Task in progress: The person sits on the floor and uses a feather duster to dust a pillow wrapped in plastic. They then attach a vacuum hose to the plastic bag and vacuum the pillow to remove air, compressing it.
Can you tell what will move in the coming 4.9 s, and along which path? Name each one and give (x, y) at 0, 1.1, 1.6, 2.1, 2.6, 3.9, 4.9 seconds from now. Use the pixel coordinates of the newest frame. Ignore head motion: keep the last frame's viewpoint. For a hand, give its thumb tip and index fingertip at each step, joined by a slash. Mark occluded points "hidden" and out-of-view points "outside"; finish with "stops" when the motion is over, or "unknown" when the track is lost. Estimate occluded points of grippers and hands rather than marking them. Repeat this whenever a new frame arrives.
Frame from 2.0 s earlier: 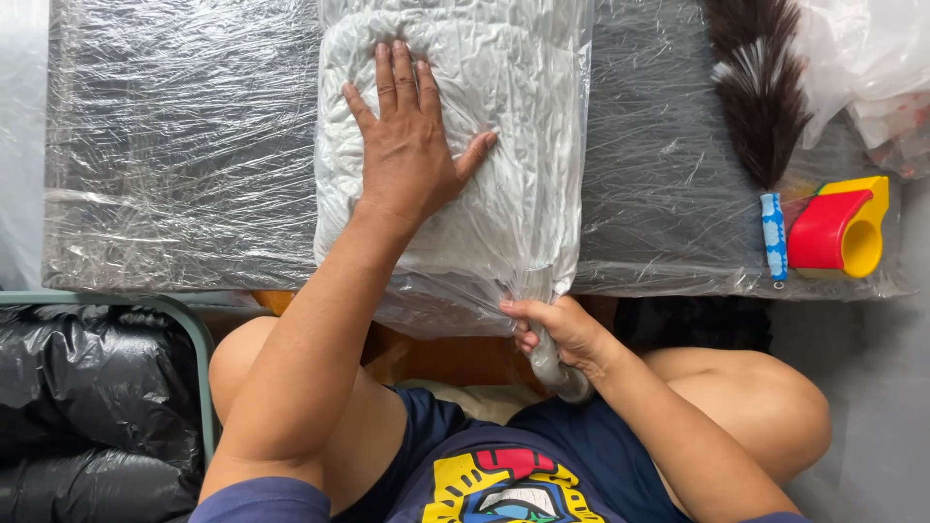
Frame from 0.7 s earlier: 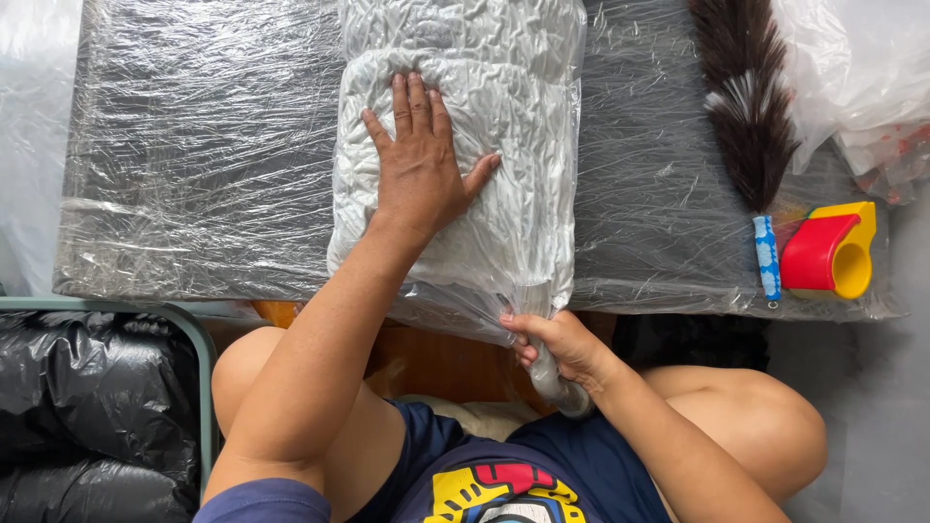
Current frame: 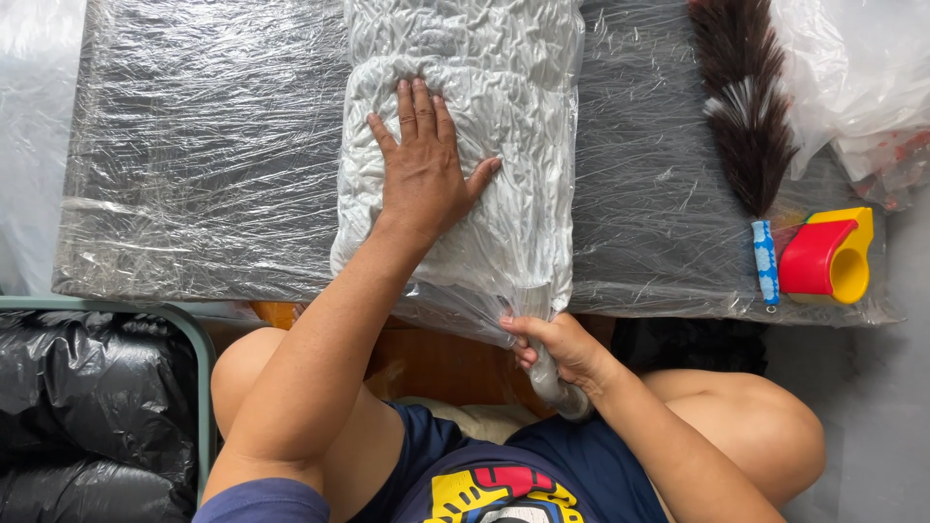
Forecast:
white pillow in clear plastic bag: (461, 148) (462, 149) (462, 149) (462, 150) (465, 152) (484, 152) (468, 138)
right hand: (501, 323)/(518, 337) (501, 323)/(516, 335) (499, 322)/(520, 338) (500, 322)/(521, 340) (505, 322)/(528, 339) (510, 349)/(520, 356) (510, 345)/(520, 348)

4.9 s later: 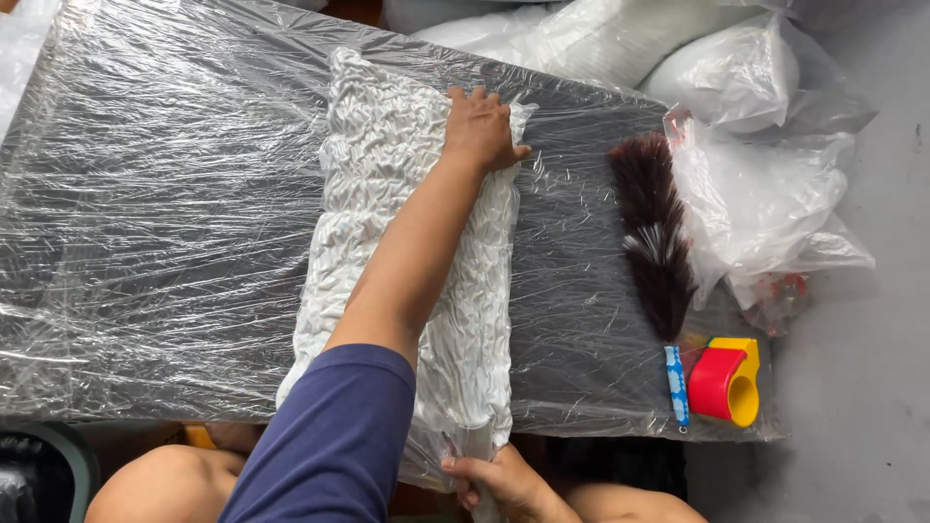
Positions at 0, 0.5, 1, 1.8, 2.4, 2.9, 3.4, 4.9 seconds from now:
white pillow in clear plastic bag: (414, 254) (420, 272) (429, 270) (419, 263) (417, 265) (427, 249) (411, 285) (405, 311)
vacuum hose with gray nozzle: (484, 498) (481, 498) (481, 483) (477, 470) (478, 473) (482, 493) (475, 491) outside
left hand: (541, 152)/(500, 118) (423, 83)/(379, 105) (468, 73)/(437, 44) (513, 118)/(508, 76) (530, 126)/(505, 88) (434, 107)/(389, 99) (499, 278)/(456, 202) (321, 363)/(316, 370)
right hand: (441, 466)/(452, 467) (441, 470)/(450, 475) (443, 464)/(448, 466) (445, 459)/(452, 464) (443, 461)/(450, 467) (444, 462)/(460, 477) (437, 454)/(449, 457) (439, 459)/(455, 487)

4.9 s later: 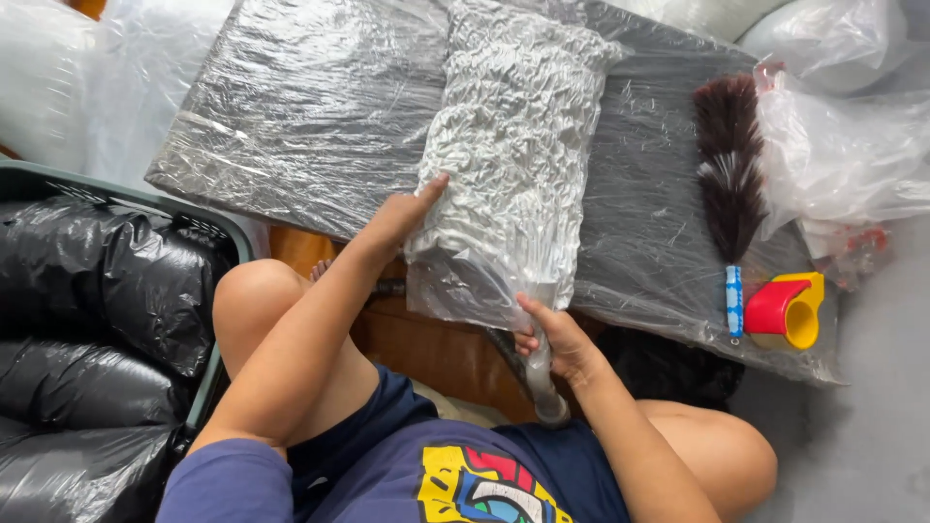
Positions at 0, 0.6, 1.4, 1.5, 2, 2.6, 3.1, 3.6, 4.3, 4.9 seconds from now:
white pillow in clear plastic bag: (511, 157) (515, 170) (520, 173) (518, 173) (521, 173) (520, 179) (516, 166) (502, 187) (502, 189) (513, 182)
left hand: (449, 171)/(427, 212) (462, 209)/(439, 219) (583, 147)/(536, 114) (585, 148)/(534, 123) (575, 137)/(559, 76) (557, 77)/(504, 30) (618, 106)/(611, 51) unknown
right hand: (516, 294)/(526, 322) (513, 317)/(520, 334) (510, 318)/(521, 335) (511, 320)/(520, 334) (510, 322)/(521, 333) (503, 326)/(513, 336) (502, 324)/(509, 336) (506, 324)/(512, 338) (504, 327)/(514, 345) (505, 325)/(512, 338)

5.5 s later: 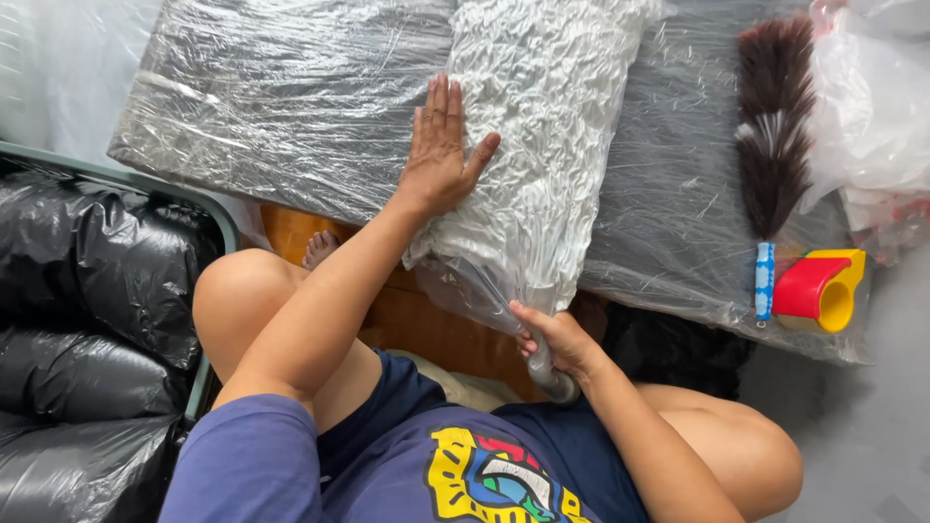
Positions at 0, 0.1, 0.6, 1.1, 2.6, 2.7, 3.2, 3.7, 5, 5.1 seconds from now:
white pillow in clear plastic bag: (526, 142) (525, 141) (531, 141) (526, 143) (521, 133) (522, 130) (514, 124) (514, 134) (535, 132) (536, 126)
vacuum hose with gray nozzle: (541, 360) (541, 362) (542, 363) (544, 360) (544, 349) (545, 344) (541, 336) (548, 342) (558, 340) (555, 336)
left hand: (497, 143)/(453, 84) (494, 122)/(438, 89) (534, 79)/(448, 95) (518, 75)/(460, 81) outside/(590, 2) outside/(591, 0) unknown
right hand: (511, 308)/(522, 324) (510, 305)/(525, 327) (509, 307)/(521, 324) (508, 306)/(520, 324) (504, 312)/(526, 334) (505, 309)/(528, 332) (501, 307)/(529, 334) (507, 306)/(524, 321) (534, 270)/(545, 300) (530, 264)/(542, 293)

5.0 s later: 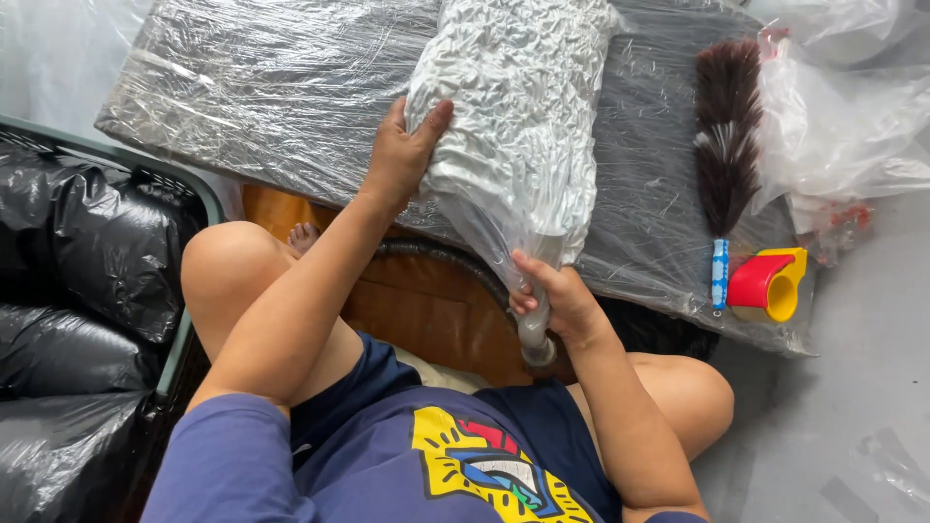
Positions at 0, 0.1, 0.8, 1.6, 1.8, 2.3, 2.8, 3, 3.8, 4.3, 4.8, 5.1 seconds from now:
white pillow in clear plastic bag: (516, 116) (517, 112) (510, 105) (494, 124) (492, 120) (491, 106) (493, 112) (499, 109) (523, 119) stops
vacuum hose with gray nozzle: (533, 317) (531, 313) (516, 310) (496, 318) (493, 316) (492, 313) (489, 317) (493, 312) (498, 334) (439, 316) (493, 283) (517, 286)
left hand: (473, 101)/(454, 107) (467, 101)/(450, 110) (446, 126)/(396, 114) (507, 259)/(502, 282) (501, 257)/(506, 301) (501, 261)/(503, 312) (487, 266)/(502, 300) (496, 277)/(500, 288) (512, 355)/(511, 334) (430, 305)/(442, 307) (475, 267)/(477, 277) (501, 250)/(508, 249)
right hand: (512, 250)/(522, 279) (509, 244)/(519, 273) (491, 235)/(502, 261) (491, 227)/(489, 268) (494, 242)/(485, 273) (494, 235)/(471, 248) (491, 236)/(479, 254) (497, 217)/(485, 237) (539, 194)/(535, 204) (547, 239)/(550, 242) (559, 244)/(571, 254) (557, 253)/(572, 255)

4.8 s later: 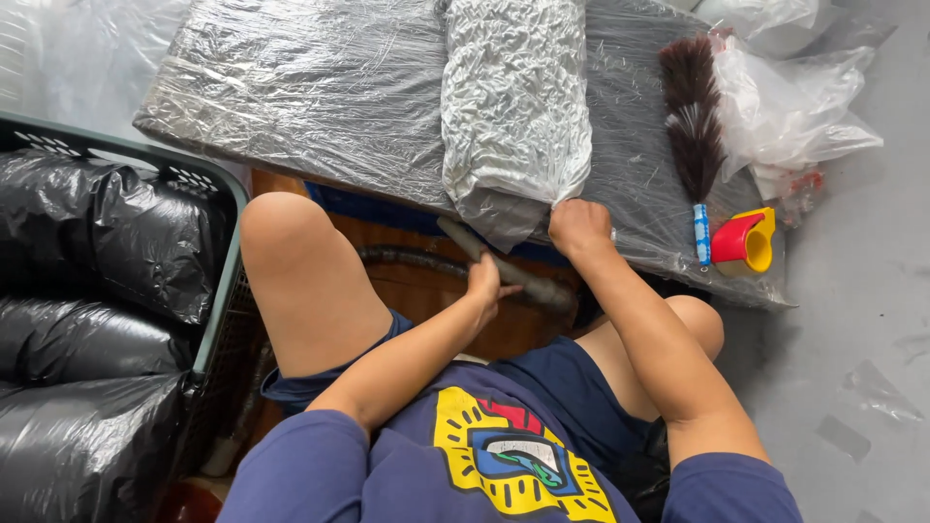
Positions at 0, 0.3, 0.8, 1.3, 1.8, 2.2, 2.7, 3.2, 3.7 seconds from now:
white pillow in clear plastic bag: (516, 105) (516, 111) (520, 102) (518, 115) (520, 167) (526, 143) (524, 121) (517, 94) (542, 38)
vacuum hose with gray nozzle: (498, 267) (522, 265) (508, 275) (512, 296) (512, 296) (512, 296) (512, 296) (512, 296) hidden
left hand: (484, 247)/(484, 262) (508, 226)/(512, 230) (512, 237)/(515, 245) (159, 419)/(178, 398) outside outside (111, 475)/(144, 518) (499, 118)/(449, 137) (679, 148)/(654, 91)
right hand: (560, 215)/(570, 227) (558, 226)/(571, 229) (565, 214)/(571, 223) (582, 224)/(584, 219) (578, 209)/(587, 202) (576, 211)/(585, 209) (580, 215)/(579, 208) (570, 223)/(570, 220) (518, 206)/(519, 212)

